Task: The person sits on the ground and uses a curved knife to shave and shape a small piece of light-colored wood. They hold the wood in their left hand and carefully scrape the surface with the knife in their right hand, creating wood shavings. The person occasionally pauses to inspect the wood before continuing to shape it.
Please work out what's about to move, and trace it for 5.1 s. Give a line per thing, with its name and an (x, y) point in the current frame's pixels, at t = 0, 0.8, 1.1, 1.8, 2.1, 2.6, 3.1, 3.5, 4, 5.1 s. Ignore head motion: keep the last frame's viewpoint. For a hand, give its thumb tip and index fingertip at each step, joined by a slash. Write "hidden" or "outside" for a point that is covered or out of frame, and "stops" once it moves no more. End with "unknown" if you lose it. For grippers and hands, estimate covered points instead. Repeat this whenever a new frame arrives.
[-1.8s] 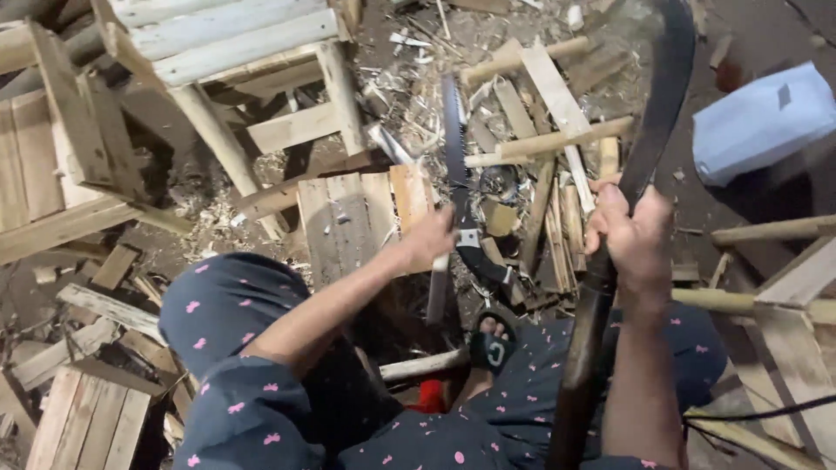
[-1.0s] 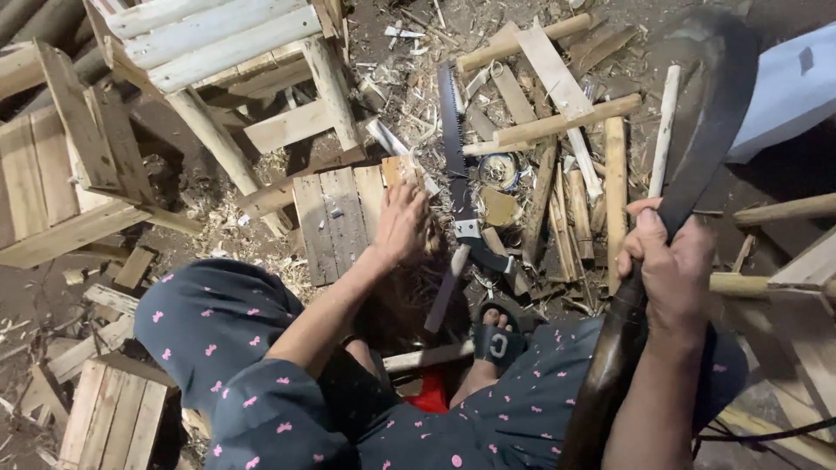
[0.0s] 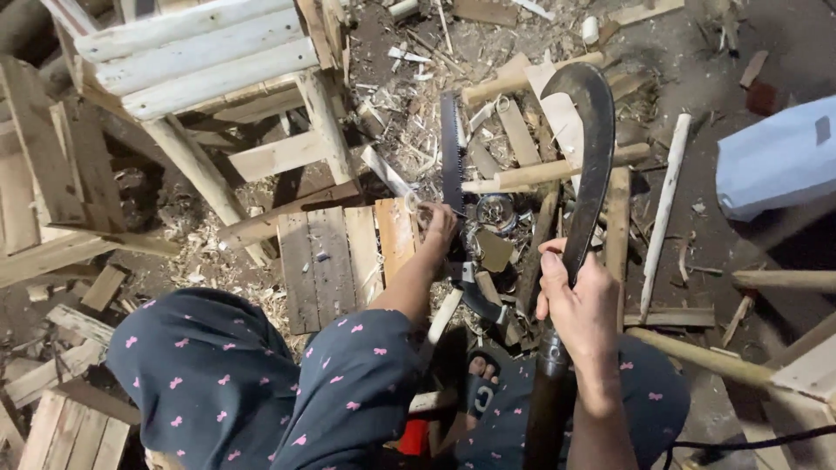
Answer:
curved billhook knife: (570, 268) (528, 290) (501, 297) (441, 304) (400, 315) (383, 316) (387, 320) (340, 342) (352, 330) (376, 317)
flat pale wood slat: (391, 179) (361, 158) (342, 201) (275, 224) (284, 244) (288, 242) (306, 263) (303, 272) stops
left hand: (436, 232)/(442, 218) (292, 168)/(293, 112) (239, 219)/(230, 165) (233, 197)/(217, 195) (243, 224)/(245, 230) (278, 252)/(263, 224) (283, 263)/(267, 245) (265, 263)/(268, 263) (258, 270)/(268, 266) (267, 275)/(268, 271)
right hand: (549, 252)/(539, 254) (505, 274)/(501, 269) (475, 285)/(474, 279) (419, 298)/(417, 292) (382, 319)/(381, 331) (366, 315)/(363, 317) (371, 323)/(366, 312) (331, 349)/(326, 343) (347, 347)/(337, 343) (367, 320)/(376, 319)

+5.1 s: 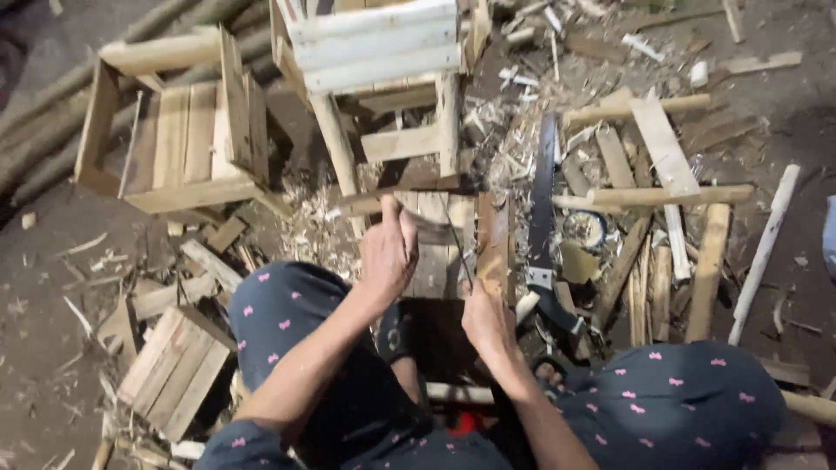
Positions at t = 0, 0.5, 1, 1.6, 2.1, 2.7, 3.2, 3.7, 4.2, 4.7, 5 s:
curved billhook knife: (470, 283) (451, 297) (454, 288) (468, 288) (464, 288) (467, 286) (507, 286) (538, 289) (505, 310) (515, 305) (488, 299)
flat pale wood slat: (428, 227) (433, 230) (428, 232) (430, 238) (430, 239) (426, 237) (436, 230) (440, 241) (441, 236) (409, 282) (397, 292)
left hand: (406, 216)/(403, 215) (400, 214)/(400, 217) (402, 216)/(405, 214) (417, 235)/(414, 229) (430, 236)/(416, 226) (428, 229)/(423, 234) (411, 219)/(418, 227) (386, 208)/(387, 212) (444, 224)/(452, 226) (409, 252)/(436, 274) (396, 264)/(426, 266)
right hand: (465, 282)/(468, 287) (446, 309)/(440, 303) (449, 300)/(445, 298) (463, 299)/(461, 296) (459, 298)/(453, 298) (464, 298)/(457, 300) (487, 294)/(487, 281) (525, 286)/(521, 283) (526, 286)/(510, 352) (519, 294)/(504, 295) (492, 300)/(489, 314)

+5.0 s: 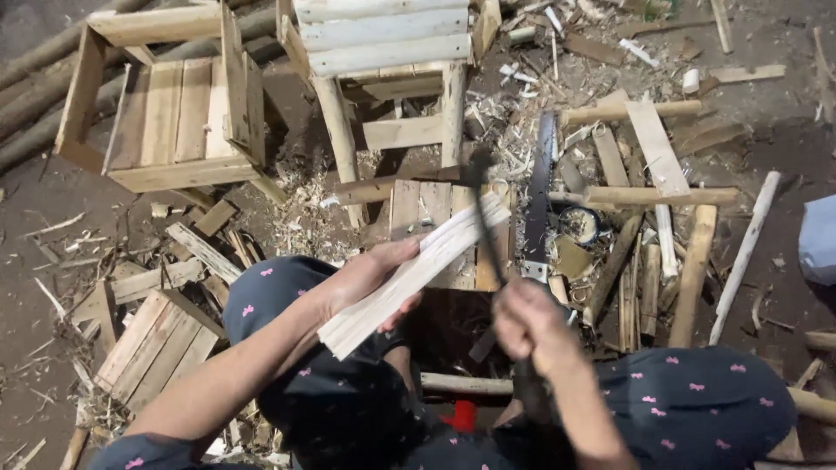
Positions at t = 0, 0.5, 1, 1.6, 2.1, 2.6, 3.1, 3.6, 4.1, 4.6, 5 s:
curved billhook knife: (503, 285) (518, 282) (477, 293) (464, 299) (550, 271) (453, 315) (538, 276) (502, 293) (481, 296) (535, 288) (509, 295)
flat pale wood slat: (415, 275) (419, 267) (427, 262) (440, 273) (437, 277) (449, 256) (437, 275) (449, 271) (453, 270) (444, 280) (444, 287)
left hand: (416, 246)/(444, 250) (414, 233)/(446, 249) (425, 236)/(447, 246) (435, 257)/(453, 285) (435, 255)/(458, 252) (434, 255)/(453, 263) (431, 270)/(460, 262) (441, 255)/(460, 277) (449, 257)/(459, 272) (445, 248)/(473, 248) (445, 288)/(471, 253)
right hand: (507, 285)/(503, 300) (517, 277)/(510, 278) (475, 307)/(467, 312) (455, 321)/(478, 245) (539, 276)/(557, 223) (466, 332)/(451, 337) (538, 277)/(529, 288) (491, 314)/(522, 233) (471, 311)/(480, 253) (539, 285)/(522, 294) (511, 292)/(500, 311)

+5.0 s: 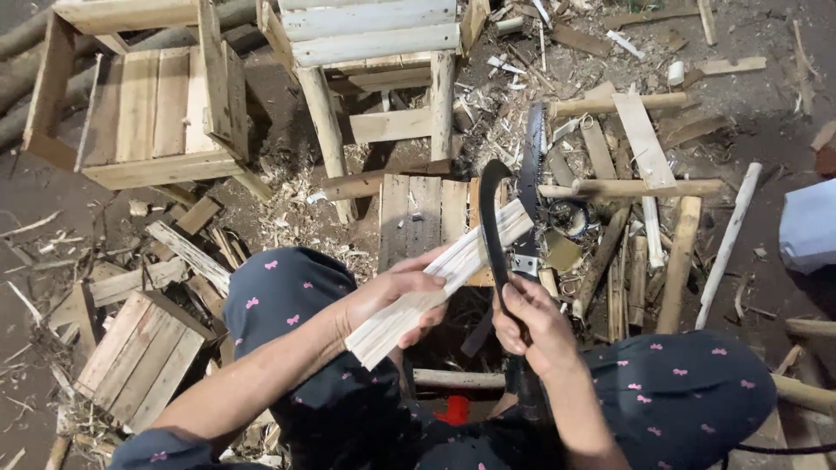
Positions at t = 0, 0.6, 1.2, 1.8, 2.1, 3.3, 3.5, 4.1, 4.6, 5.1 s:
curved billhook knife: (504, 290) (579, 285) (551, 289) (498, 299) (569, 285) (562, 289) (545, 293) (545, 303) (547, 302) (519, 303)
flat pale wood slat: (439, 283) (438, 289) (433, 282) (438, 293) (438, 298) (441, 289) (466, 284) (488, 293) (475, 300) (433, 225)
left hand: (440, 284)/(465, 248) (430, 290)/(468, 260) (433, 271)/(459, 247) (440, 282)/(461, 261) (441, 291)/(465, 263) (440, 301)/(466, 245) (448, 316)/(481, 259) (456, 323)/(505, 279) (462, 330)/(501, 271) (453, 244)/(432, 211)
right hand: (506, 286)/(496, 305) (578, 264)/(571, 271) (555, 276)/(544, 291) (509, 295)/(506, 299) (571, 270)/(563, 284) (560, 278)/(574, 233) (537, 278)/(529, 264) (530, 280)/(533, 265) (530, 285)/(531, 282) (511, 294)/(496, 271)

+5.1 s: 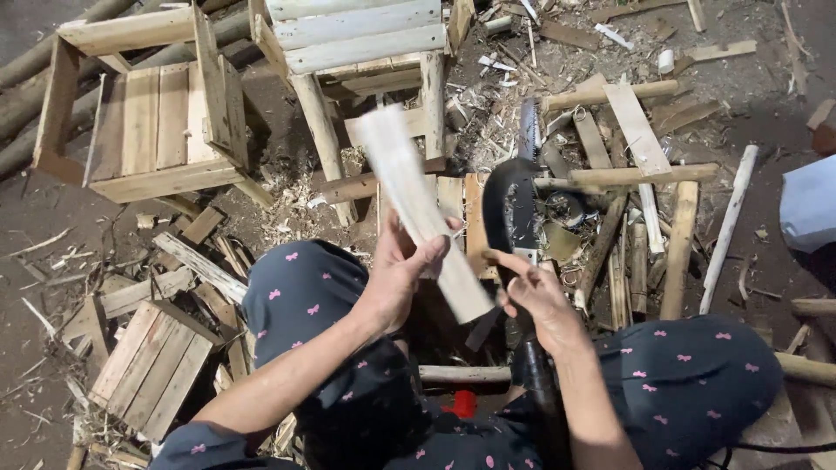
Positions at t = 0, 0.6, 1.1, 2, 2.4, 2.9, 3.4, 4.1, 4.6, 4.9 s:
curved billhook knife: (513, 290) (541, 284) (554, 286) (497, 295) (550, 281) (506, 288) (503, 293) (543, 275) (569, 274) (547, 272)
flat pale wood slat: (425, 215) (464, 270) (489, 308) (448, 281) (435, 298) (441, 290) (441, 297) (441, 298) (439, 294) (445, 293)
left hand: (444, 233)/(423, 202) (444, 290)/(486, 255) (447, 307)/(495, 287) (449, 285)/(466, 249) (429, 302)/(456, 267) (442, 293)/(464, 259) (439, 302)/(466, 268) (440, 323)/(468, 270) (441, 295)/(469, 270) (446, 281)/(471, 272)
right hand: (504, 281)/(491, 261) (540, 272)/(535, 262) (557, 272)/(551, 261) (492, 292)/(492, 301) (549, 268)/(545, 277) (504, 289)/(500, 301) (499, 296)/(495, 305) (543, 267)/(539, 276) (576, 258)/(571, 262) (559, 273)/(546, 221)

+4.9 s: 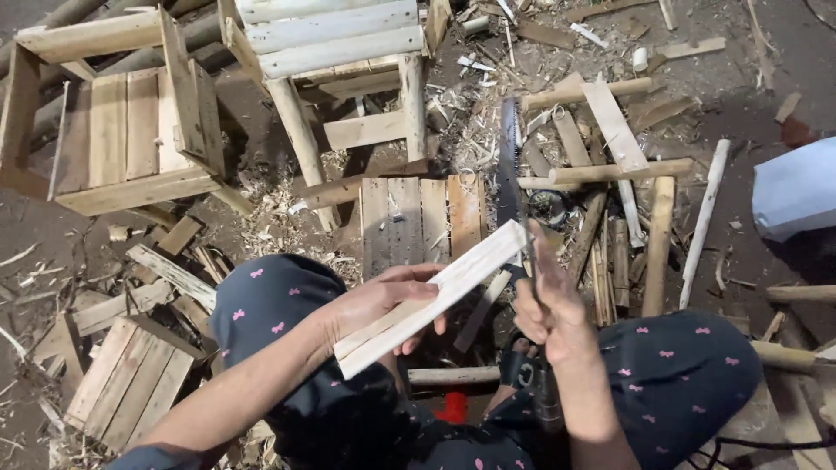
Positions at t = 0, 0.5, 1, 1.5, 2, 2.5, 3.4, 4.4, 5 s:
curved billhook knife: (533, 274) (522, 277) (564, 268) (525, 268) (548, 264) (460, 296) (543, 264) (565, 276) (517, 270)
flat pale wood slat: (431, 299) (428, 302) (421, 313) (419, 312) (416, 305) (426, 284) (383, 231) (471, 308) (443, 290)
left hand: (432, 287)/(457, 277) (430, 301)/(455, 272) (424, 313)/(451, 282) (426, 326)/(448, 276) (419, 318)/(442, 269) (423, 273)/(447, 253) (419, 254)/(414, 228) (451, 304)/(486, 308) (423, 275)/(450, 286)
right hand: (544, 275)/(530, 223) (523, 276)/(531, 246) (557, 257)/(552, 239) (519, 271)/(518, 250) (544, 260)/(540, 241) (458, 313)/(461, 325) (547, 267)/(534, 233) (581, 244)/(576, 299) (516, 259)/(513, 283)

